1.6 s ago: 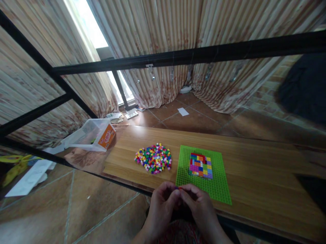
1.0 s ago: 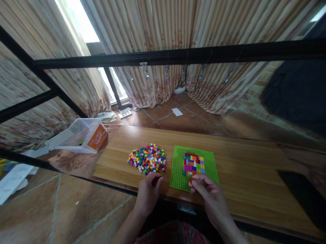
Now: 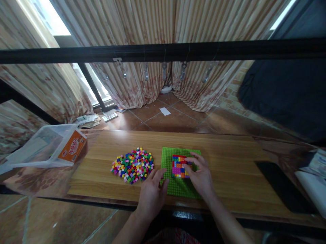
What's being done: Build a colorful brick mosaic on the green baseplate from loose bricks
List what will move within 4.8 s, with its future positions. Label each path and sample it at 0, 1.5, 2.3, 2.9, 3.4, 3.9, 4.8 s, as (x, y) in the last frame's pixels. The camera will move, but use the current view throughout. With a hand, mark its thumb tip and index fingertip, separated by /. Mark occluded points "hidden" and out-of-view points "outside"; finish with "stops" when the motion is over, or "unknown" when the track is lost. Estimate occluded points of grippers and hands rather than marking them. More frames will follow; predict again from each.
small dark red brick: hidden hidden hidden (175, 166) (180, 159) (175, 157) (177, 157)
left hand: (165, 179)/(167, 171) (141, 189)/(145, 183) (131, 185)/(134, 183) (173, 170)/(177, 171) (179, 162)/(182, 163) (174, 159)/(175, 153) (179, 159)/(181, 154)
right hand: (185, 164)/(184, 161) (196, 162)/(194, 157) (201, 168)/(199, 167) (200, 167)/(197, 166) stops

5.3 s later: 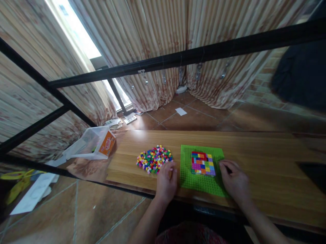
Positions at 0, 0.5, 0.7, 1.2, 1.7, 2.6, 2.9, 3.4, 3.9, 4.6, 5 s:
small purple brick: hidden hidden hidden (155, 167) (192, 157) (193, 154) (194, 154) hidden hidden hidden hidden
left hand: (175, 170)/(177, 165) (152, 175)/(153, 172) (153, 173)/(155, 170) (155, 169)/(156, 167) (190, 158)/(193, 161) (194, 155)/(192, 151) (194, 155)/(193, 150) (186, 150)/(188, 148) (158, 176)/(159, 174) (162, 174)/(164, 172) (161, 174)/(163, 173)

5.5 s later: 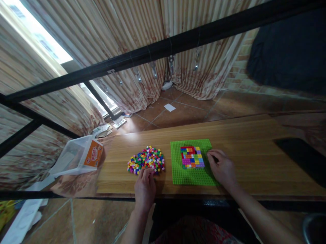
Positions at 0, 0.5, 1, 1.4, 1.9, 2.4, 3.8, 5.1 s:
left hand: (152, 173)/(155, 173) (155, 180)/(157, 180) (179, 156)/(181, 156) (182, 155)/(182, 153) (184, 153)/(181, 152) (178, 158)/(177, 157) (149, 154)/(150, 152) (199, 182)/(197, 185)
right hand: (209, 155)/(207, 156) (209, 155)/(207, 156) (209, 154)/(206, 155) (209, 154)/(206, 155) (209, 154)/(206, 156) (208, 155)/(207, 156) (208, 156)/(207, 156) (199, 180)/(195, 178)

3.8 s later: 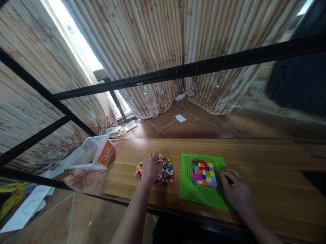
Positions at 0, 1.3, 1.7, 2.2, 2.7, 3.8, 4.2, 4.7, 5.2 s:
small white brick: hidden hidden hidden (194, 182) (194, 169) (194, 168) (197, 166) (197, 167) hidden
small pink brick: hidden (208, 198) (207, 199) (212, 183) (215, 182) (215, 181) (215, 182) (215, 184) hidden
left hand: (158, 162)/(159, 160) (211, 202)/(208, 205) (209, 203)/(208, 207) (195, 184)/(195, 185) (193, 171)/(196, 171) (194, 170)/(194, 170) (196, 168)/(194, 168) (195, 168)/(194, 168) (189, 169)/(189, 169)
right hand: (221, 175)/(219, 175) (212, 199)/(207, 196) (209, 200)/(207, 203) (212, 186)/(210, 185) (216, 184)/(214, 183) (216, 183)/(214, 182) (216, 184)/(215, 183) (216, 186)/(214, 185) (229, 189)/(228, 187)

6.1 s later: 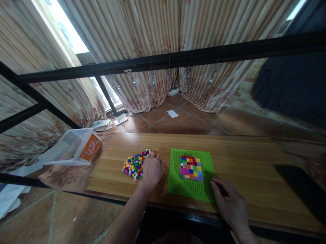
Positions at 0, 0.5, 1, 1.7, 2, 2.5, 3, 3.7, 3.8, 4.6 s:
left hand: (160, 163)/(161, 163) (180, 168)/(185, 169) (181, 168)/(182, 169) (181, 163)/(182, 165) (181, 164)/(182, 167) (178, 164)/(180, 169) (183, 164)/(183, 166) (154, 164)/(156, 160) (154, 164)/(156, 162) (178, 171)/(182, 171)

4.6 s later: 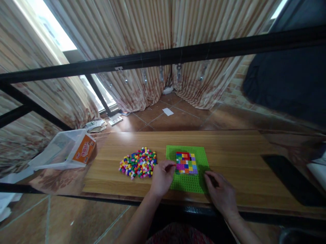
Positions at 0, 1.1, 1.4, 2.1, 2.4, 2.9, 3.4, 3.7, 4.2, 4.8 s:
small pink brick: hidden hidden hidden hidden hidden hidden hidden (208, 172) (180, 161) (183, 160)
left hand: (174, 167)/(177, 167) (180, 166)/(178, 162) (180, 165)/(179, 162) (178, 162)/(178, 161) (177, 161)/(177, 159) (177, 161)/(178, 159) (177, 161)/(179, 160) (177, 161)/(180, 159) (174, 168)/(177, 163) (180, 173)/(179, 163)
right hand: (207, 177)/(205, 174) (206, 177)/(205, 174) (207, 177)/(205, 174) (207, 177)/(205, 174) (207, 177)/(205, 174) (207, 177)/(205, 174) (206, 177)/(205, 174) (209, 175)/(208, 171) (181, 161)/(181, 161) (184, 160)/(183, 159)

